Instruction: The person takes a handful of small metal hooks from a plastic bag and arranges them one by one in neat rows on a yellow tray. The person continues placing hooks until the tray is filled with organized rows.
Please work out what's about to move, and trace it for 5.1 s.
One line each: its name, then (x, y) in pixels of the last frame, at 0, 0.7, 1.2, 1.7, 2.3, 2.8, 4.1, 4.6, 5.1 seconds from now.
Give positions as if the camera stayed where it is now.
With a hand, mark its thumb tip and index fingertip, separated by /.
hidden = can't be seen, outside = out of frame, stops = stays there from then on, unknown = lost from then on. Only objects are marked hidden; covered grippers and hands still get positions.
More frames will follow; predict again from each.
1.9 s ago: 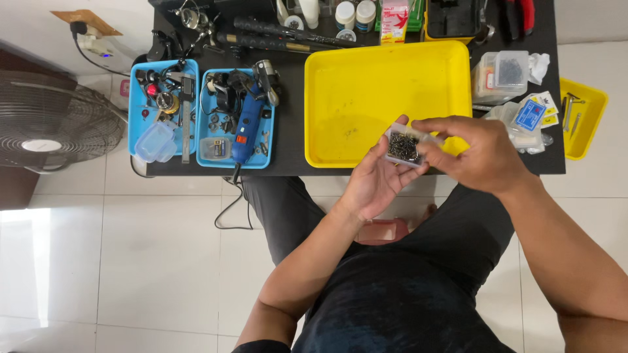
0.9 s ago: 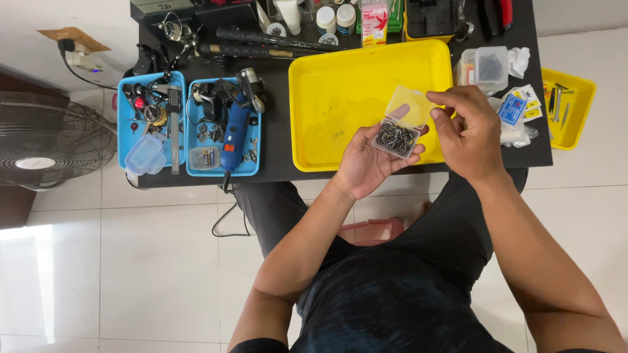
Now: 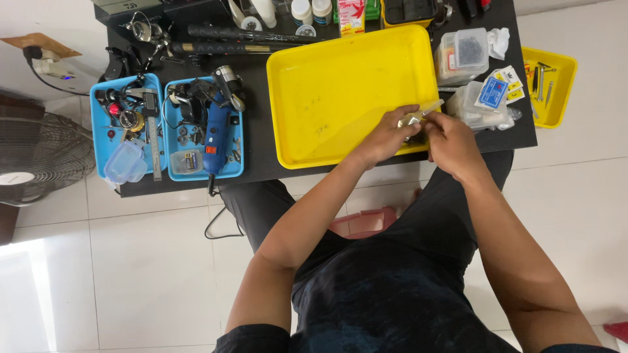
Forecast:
small clear hinged plastic box: (417, 117) (408, 104) (412, 109) (431, 85) (481, 28) (476, 24) stops
single dark fishing hook: hidden hidden hidden hidden hidden hidden (347, 90) (297, 77) (286, 77)
left hand: (419, 124)/(416, 105) (392, 100)/(407, 93) (383, 108)/(419, 92) (361, 144)/(394, 131) (356, 193)/(370, 187) (293, 158)/(297, 160) (280, 136)/(270, 120) (323, 135)/(325, 130) (317, 139)/(317, 138)
right hand: (429, 122)/(422, 116) (429, 122)/(422, 112) (438, 107)/(441, 103) (454, 75)/(457, 70) (493, 22)/(501, 18) (441, 83)/(432, 83) (354, 85)/(354, 86) (302, 67)/(300, 67) (288, 70)/(287, 70)

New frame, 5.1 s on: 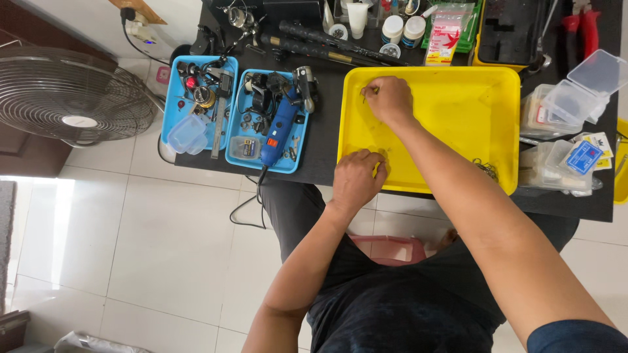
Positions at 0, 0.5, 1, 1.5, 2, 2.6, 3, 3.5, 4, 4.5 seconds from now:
tangled bunch of dark fishing hooks: (486, 171) (486, 171) (486, 171) (486, 171) (486, 171) (486, 171) (486, 171) (474, 179) stops
right hand: (366, 88)/(364, 87) (366, 89)/(367, 87) (359, 102)/(361, 104) (362, 102)/(362, 96) (419, 98)/(421, 97) (482, 160)/(478, 163) (470, 161)/(478, 158) (463, 166)/(468, 165) (470, 150)/(472, 150) (473, 155)/(467, 154)

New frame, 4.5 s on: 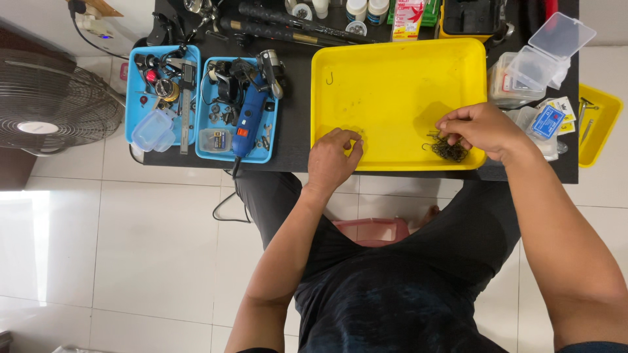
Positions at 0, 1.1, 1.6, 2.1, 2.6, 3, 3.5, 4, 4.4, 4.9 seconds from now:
single dark fishing hook: hidden (411, 141) (405, 144) (405, 139) (396, 144) (345, 82) (339, 78) stops
left hand: (363, 142)/(359, 138) (407, 147)/(408, 138) (402, 147)/(405, 137) (399, 136)/(403, 133) (373, 129)/(376, 124) (362, 130)/(356, 125) (363, 132)/(357, 125) (350, 113)/(347, 115) (367, 117)/(367, 119) (367, 117)/(370, 116)
right hand: (443, 126)/(438, 126) (418, 140)/(414, 136) (415, 139)/(409, 138) (410, 139)/(404, 144) (401, 143)/(398, 146) (345, 82)/(351, 86) (335, 78)/(352, 75) (363, 104)/(359, 102) (375, 127)/(374, 120) (385, 118)/(383, 118)

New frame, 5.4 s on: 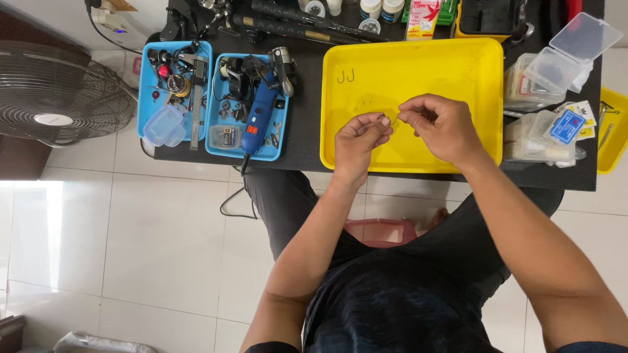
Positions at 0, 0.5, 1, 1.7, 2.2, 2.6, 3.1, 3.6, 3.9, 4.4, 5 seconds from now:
single dark fishing hook: (395, 120) (384, 117) (362, 74) stops
left hand: (389, 120)/(384, 118) (378, 119)/(374, 116) (362, 120)/(359, 115) (365, 120)/(363, 116) (370, 115)/(368, 115) (372, 114)/(371, 113) (378, 117)/(374, 115) (377, 118)/(373, 116) (360, 119)/(355, 114) (356, 119)/(351, 115) (388, 117)/(388, 114)
right hand: (403, 115)/(400, 113) (386, 118)/(385, 120) (365, 72)/(369, 77) (360, 72)/(374, 79) (379, 75)/(381, 81) (406, 130)/(405, 129) (402, 141)/(403, 139) (401, 145)/(402, 144) (405, 144)/(404, 143) (406, 146)/(405, 145) (402, 131)/(401, 119)

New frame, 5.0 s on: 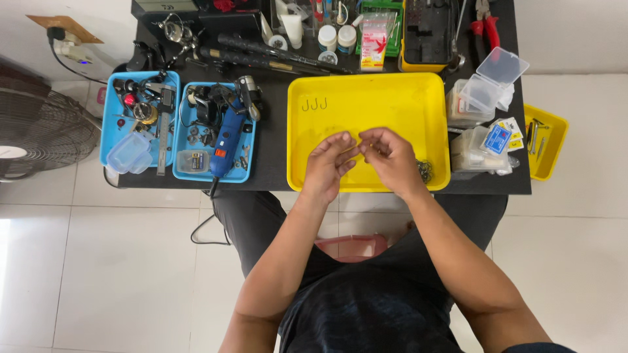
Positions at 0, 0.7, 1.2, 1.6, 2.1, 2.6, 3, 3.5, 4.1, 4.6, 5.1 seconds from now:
single dark fishing hook: hidden hidden (356, 138) (357, 133) (353, 139) (347, 125) (332, 103) stops
single dark fishing hook: hidden hidden hidden (355, 144) (352, 141) (349, 138) (340, 146) (344, 149) (344, 139) (345, 120) (346, 105)
left hand: (348, 136)/(348, 134) (358, 139)/(361, 135) (344, 137)/(347, 132) (345, 142)/(348, 136) (347, 143)/(347, 137) (344, 141)/(343, 136) (333, 150)/(332, 146) (338, 152)/(337, 147) (335, 139)/(340, 136) (340, 140)/(348, 145) (342, 150)/(348, 157)
right hand: (361, 148)/(360, 138) (370, 144)/(370, 137) (361, 142)/(361, 137) (365, 134)/(365, 136) (357, 138)/(357, 136) (348, 116)/(347, 118) (328, 93)/(340, 95) (335, 91)/(338, 97) (355, 147)/(348, 131) (346, 146)/(342, 143) (346, 98)/(353, 100)

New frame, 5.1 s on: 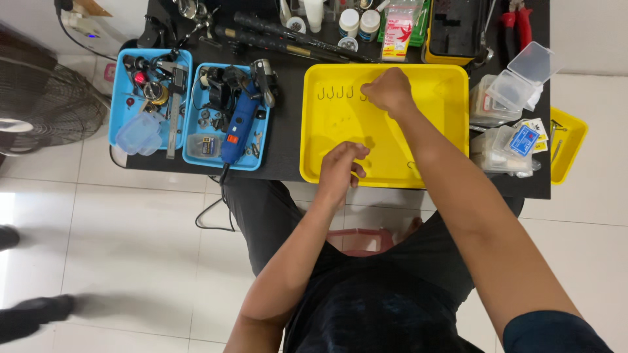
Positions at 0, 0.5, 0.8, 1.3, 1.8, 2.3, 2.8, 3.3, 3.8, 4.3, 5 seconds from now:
tangled bunch of dark fishing hooks: (438, 165) (438, 165) (438, 165) (438, 165) (442, 161) (444, 166) (457, 167) (456, 170) (454, 173) (451, 172) (449, 169)
left hand: (361, 144)/(367, 151) (361, 153)/(371, 154) (360, 153)/(372, 154) (361, 154)/(361, 146) (359, 151)/(359, 143) (394, 155)/(393, 141) (429, 157)/(425, 144) (429, 159)/(427, 145) (431, 158)/(433, 149) (430, 156)/(430, 153) (429, 151)/(428, 152)
right hand: (364, 89)/(372, 91) (358, 85)/(370, 85) (360, 86)/(368, 86) (425, 112)/(423, 112) (429, 172)/(430, 151) (428, 156)/(428, 149) (437, 153)/(429, 147) (439, 155)/(435, 144) (443, 156)/(439, 146) (446, 156)/(441, 147) (441, 153)/(441, 143)

